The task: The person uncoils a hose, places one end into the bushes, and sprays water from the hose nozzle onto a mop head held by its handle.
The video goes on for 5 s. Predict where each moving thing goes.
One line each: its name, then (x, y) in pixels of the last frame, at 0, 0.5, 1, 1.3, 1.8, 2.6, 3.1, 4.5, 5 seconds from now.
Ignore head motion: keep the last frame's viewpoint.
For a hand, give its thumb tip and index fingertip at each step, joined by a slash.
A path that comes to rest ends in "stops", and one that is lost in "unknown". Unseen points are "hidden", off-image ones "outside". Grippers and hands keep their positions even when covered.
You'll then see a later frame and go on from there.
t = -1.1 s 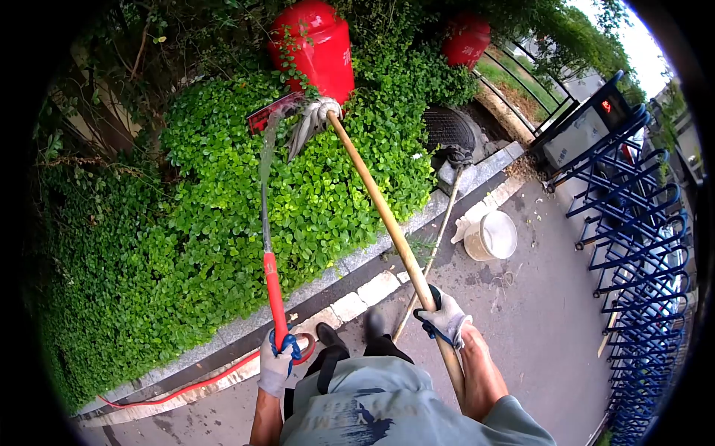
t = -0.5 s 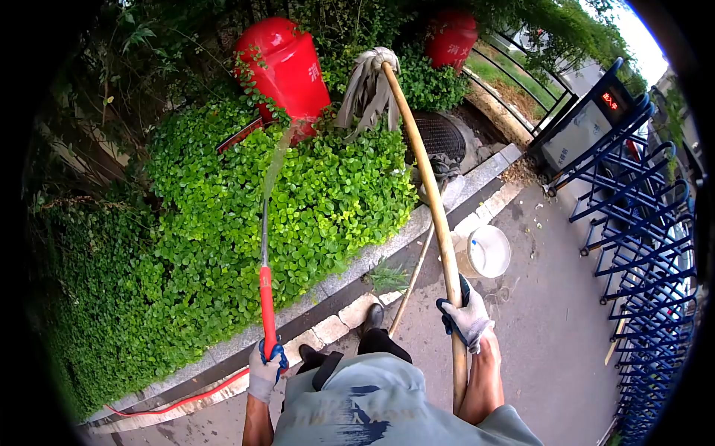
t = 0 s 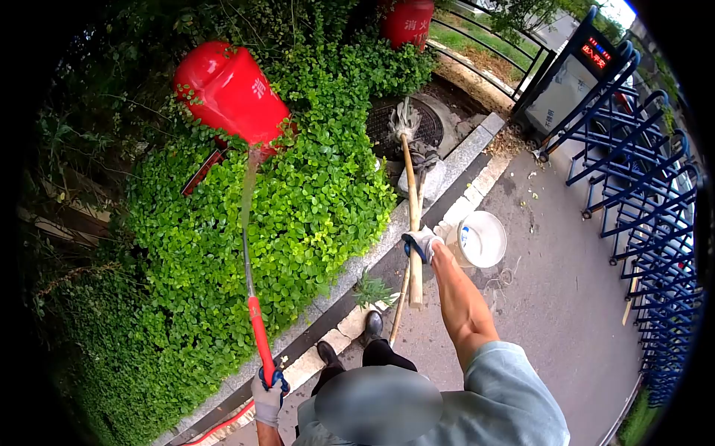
wooden-handled string mop: (412, 192) (373, 230) (372, 249) (378, 251) (380, 246) (411, 185) (416, 175) (403, 151) (400, 157)
red hose with metal spray nozzle: (254, 306) (294, 296) (305, 306) (307, 310) (305, 306) (317, 276) (323, 256) (322, 246) (322, 249)
left hand: (280, 381)/(275, 368) (284, 379)/(282, 366) (285, 377)/(284, 365) (292, 381)/(291, 369) (294, 379)/(293, 368) (304, 354)/(301, 339) (312, 332)/(306, 318) (309, 319)/(305, 308) (311, 316)/(307, 308)
right hand: (404, 238)/(409, 237) (354, 304)/(363, 302) (354, 326)/(358, 329) (364, 330)/(366, 331) (370, 334)/(371, 334) (414, 245)/(416, 251) (422, 259)/(427, 250) (408, 203)/(411, 206) (405, 200)/(409, 202)

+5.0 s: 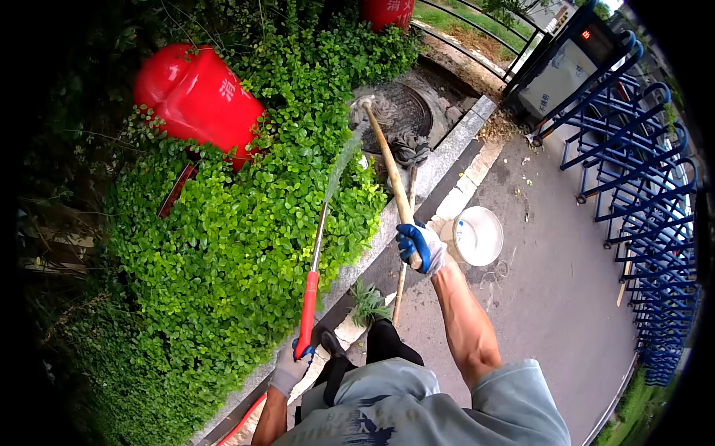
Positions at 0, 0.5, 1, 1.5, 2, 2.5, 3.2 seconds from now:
wooden-handled string mop: (394, 176) (397, 215) (394, 205) (402, 225) (392, 194) (399, 245) (396, 214)
red hose with metal spray nozzle: (312, 280) (310, 284) (308, 286) (303, 291) (308, 281) (315, 294) (312, 288)
left hand: (310, 354)/(304, 345) (305, 359)/(303, 347) (302, 359)/(301, 350) (299, 363)/(298, 357) (304, 356)/(301, 348) (312, 366)/(311, 361) (311, 361)/(309, 354)
right hand: (402, 228)/(406, 229) (425, 324)/(425, 312) (414, 287)/(409, 288) (438, 316)/(419, 313) (396, 264)/(397, 269) (406, 336)/(406, 332) (402, 289)/(405, 287)

